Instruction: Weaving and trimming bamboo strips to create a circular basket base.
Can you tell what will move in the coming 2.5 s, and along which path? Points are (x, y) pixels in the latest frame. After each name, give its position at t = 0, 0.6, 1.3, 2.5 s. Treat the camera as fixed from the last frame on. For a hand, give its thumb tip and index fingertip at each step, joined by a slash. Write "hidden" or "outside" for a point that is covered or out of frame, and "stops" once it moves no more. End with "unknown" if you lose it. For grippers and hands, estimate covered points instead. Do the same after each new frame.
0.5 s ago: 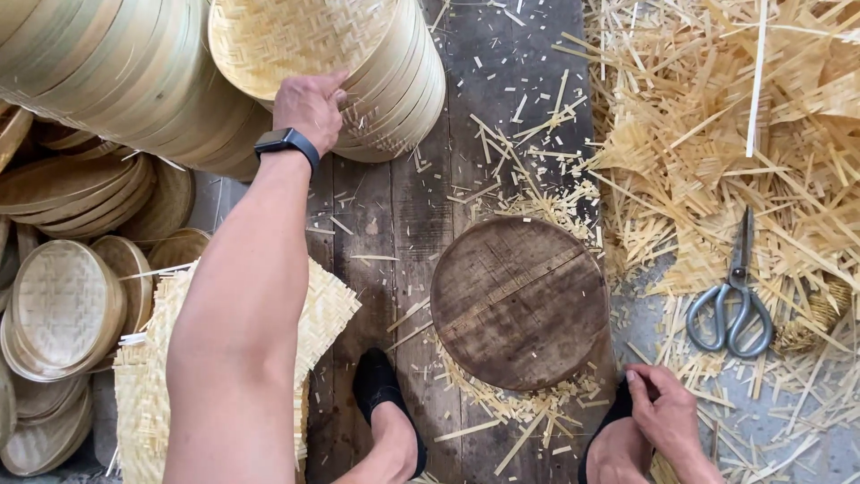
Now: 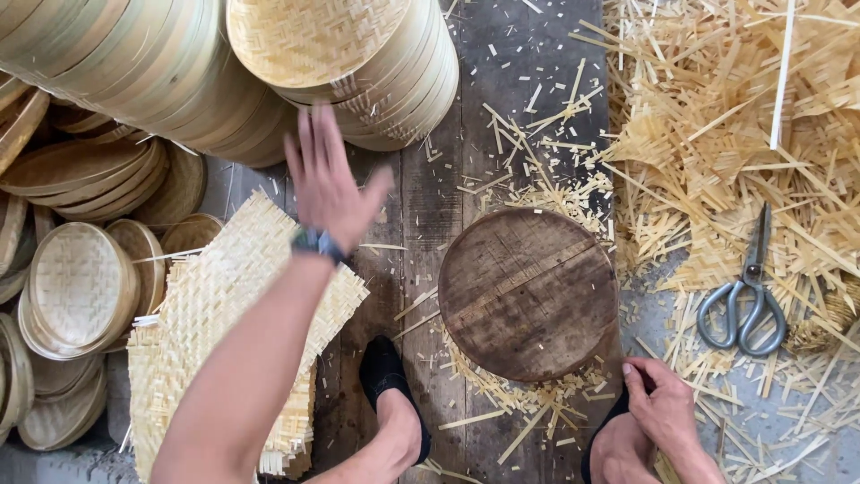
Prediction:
square woven bamboo mat: (253, 289) (320, 281) (523, 294) (509, 283)
left hand: (390, 185)/(322, 114) (364, 315)/(371, 288) (444, 301)/(428, 300) (440, 301)/(426, 292)
right hand: (627, 368)/(628, 360) (627, 339)/(622, 331) (620, 318)/(644, 301) (618, 326)/(631, 292)

